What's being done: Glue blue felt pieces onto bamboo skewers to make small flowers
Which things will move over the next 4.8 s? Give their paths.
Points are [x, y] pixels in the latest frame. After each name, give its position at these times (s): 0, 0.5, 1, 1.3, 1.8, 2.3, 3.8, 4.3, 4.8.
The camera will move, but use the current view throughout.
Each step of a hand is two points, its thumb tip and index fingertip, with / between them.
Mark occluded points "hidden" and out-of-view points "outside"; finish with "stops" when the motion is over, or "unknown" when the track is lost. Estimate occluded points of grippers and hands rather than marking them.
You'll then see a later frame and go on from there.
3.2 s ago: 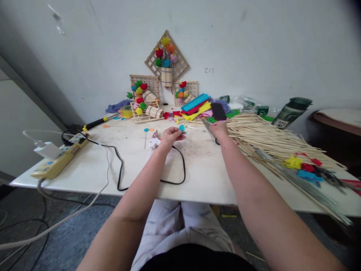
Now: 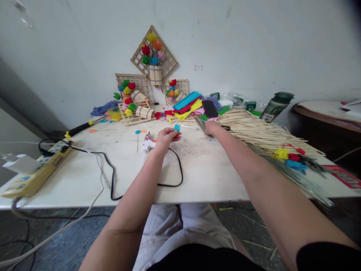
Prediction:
blue felt circle: [177, 128] [177, 127] [177, 128] [177, 128] [177, 128] [172, 125] [186, 136] [186, 135] [172, 125]
thin bamboo skewer: hidden hidden hidden hidden [206, 110] [175, 129] [183, 135] [182, 135] [175, 135]
left hand: [180, 129]/[177, 132] [180, 129]/[178, 132] [180, 129]/[177, 132] [179, 130]/[177, 133] [180, 129]/[177, 132] [174, 128]/[173, 129] [185, 139]/[185, 141] [185, 138]/[184, 139] [174, 129]/[173, 130]

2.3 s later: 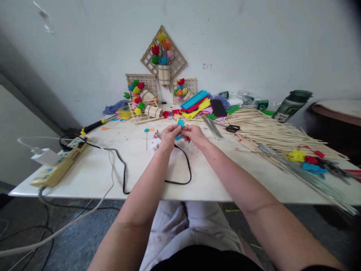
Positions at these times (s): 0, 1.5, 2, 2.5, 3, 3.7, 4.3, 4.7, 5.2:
blue felt circle: [181, 123] [195, 135] [194, 133] [181, 124] [178, 122] [171, 121] [171, 121] [171, 121] [175, 121]
thin bamboo skewer: [184, 128] [191, 134] [191, 134] [183, 134] [183, 132] [175, 127] [177, 128] [178, 129] [180, 130]
left hand: [183, 126]/[182, 127] [194, 138]/[194, 139] [194, 137]/[192, 138] [183, 128]/[181, 129] [180, 127]/[178, 126] [171, 125]/[171, 125] [173, 125]/[172, 125] [173, 126]/[173, 125] [177, 125]/[176, 124]
right hand: [180, 132]/[181, 133] [190, 127]/[192, 126] [189, 125]/[191, 125] [183, 135]/[183, 137] [182, 137]/[182, 138] [183, 140]/[182, 141] [181, 141]/[182, 142] [182, 141]/[182, 143] [184, 128]/[187, 135]

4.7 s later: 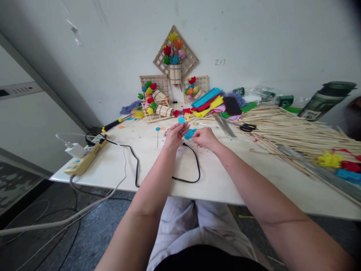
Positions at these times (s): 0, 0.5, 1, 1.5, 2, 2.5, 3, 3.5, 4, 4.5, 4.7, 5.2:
blue felt circle: [181, 120] [185, 119] [200, 130] [200, 128] [201, 128] [200, 128] [200, 128] [199, 126] [167, 113] [147, 112] [140, 114] [169, 117]
white hot glue gun: [165, 140] [165, 140] [165, 140] [165, 140] [165, 140] [165, 140] [165, 140] [165, 140] [165, 140] [166, 141] [176, 137] [207, 122]
thin bamboo skewer: [188, 127] [190, 129] [201, 143] [199, 142] [198, 142] [198, 142] hidden hidden hidden hidden hidden hidden
blue felt circle: [192, 133] [195, 129] hidden hidden hidden hidden hidden hidden [184, 132] stops
left hand: [183, 124]/[183, 123] [187, 123]/[186, 122] [201, 133]/[201, 132] [202, 132]/[200, 132] [201, 132]/[200, 132] [200, 131]/[199, 132] [203, 131]/[201, 132] [202, 130]/[200, 131] [171, 116]/[170, 117] [153, 115]/[152, 116] [145, 116]/[146, 116] [172, 121]/[171, 122]
right hand: [192, 140]/[192, 141] [194, 127]/[197, 133] [197, 125]/[201, 129] [200, 123]/[203, 127] [199, 121]/[202, 126] [199, 123]/[200, 126] [199, 122]/[202, 126] [200, 120]/[200, 125] [187, 133]/[188, 132] [174, 142]/[171, 138] [183, 139]/[184, 135] [201, 125]/[202, 124]

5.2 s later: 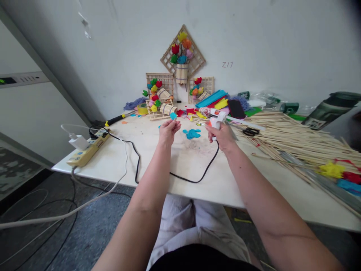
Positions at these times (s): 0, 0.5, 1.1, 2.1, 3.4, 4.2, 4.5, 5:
blue felt circle: [173, 116] [182, 120] [183, 121] [185, 121] [176, 118] [176, 117] [178, 118] [181, 119]
white hot glue gun: [218, 122] [214, 124] [208, 125] [207, 124] [208, 128] [206, 141] [209, 143] [209, 143]
left hand: [176, 120]/[175, 120] [184, 124]/[183, 125] [185, 126]/[184, 127] [185, 126]/[185, 126] [177, 122]/[176, 122] [178, 122]/[177, 121] [179, 122]/[178, 122] [182, 124]/[181, 124]
right hand: [206, 126]/[206, 125] [206, 122]/[200, 131] [202, 124]/[200, 136] [200, 124]/[203, 136] [207, 132]/[213, 132] [206, 143]/[211, 142] [234, 131]/[232, 132] [228, 132]/[231, 130]

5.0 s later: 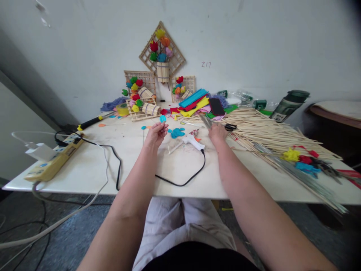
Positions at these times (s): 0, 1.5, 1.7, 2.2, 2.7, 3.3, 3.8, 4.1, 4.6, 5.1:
blue felt circle: [163, 119] [164, 119] [164, 119] [169, 120] [185, 127] [182, 124] [185, 126] [185, 127] [179, 122] [172, 118]
thin bamboo skewer: hidden hidden hidden [170, 133] [181, 142] [180, 144] [180, 146] [181, 146] [180, 143] [176, 137]
left hand: [165, 124]/[164, 124] [166, 123]/[164, 124] [166, 123]/[164, 123] [171, 125]/[169, 126] [185, 133]/[183, 132] [183, 130]/[180, 130] [185, 132]/[183, 133] [185, 133]/[183, 133] [181, 127]/[178, 128] [175, 123]/[173, 123]
right hand: [210, 129]/[212, 127] [216, 126]/[216, 127] [219, 121]/[218, 124] [197, 135]/[200, 136] [189, 133]/[192, 132] [190, 123]/[189, 123] [189, 124]/[191, 123] [188, 124]/[192, 124] [188, 121]/[189, 125] [175, 136]/[178, 139]

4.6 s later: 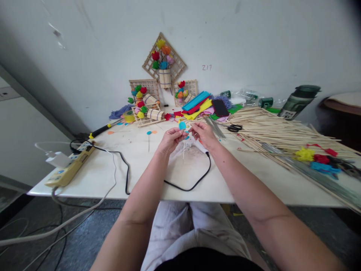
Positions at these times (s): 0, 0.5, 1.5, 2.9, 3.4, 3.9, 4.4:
blue felt circle: [182, 126] [175, 122] [172, 123] [172, 123] [170, 123] [164, 122] [160, 123]
white hot glue gun: [196, 144] [196, 144] [196, 144] [196, 144] [196, 144] [195, 142] [201, 124]
thin bamboo skewer: [184, 146] [180, 140] [176, 136] hidden [177, 140] hidden hidden
left hand: [184, 131]/[182, 132] [178, 127]/[176, 127] [175, 128]/[175, 127] [175, 128]/[175, 127] [172, 127]/[172, 127] [166, 126]/[166, 126] [162, 127]/[162, 126]
right hand: [191, 125]/[192, 128] [179, 140]/[182, 142] [184, 141]/[184, 144] [182, 144]/[182, 146] [196, 134]/[199, 133] [200, 148]/[201, 144] [198, 133]/[200, 131]

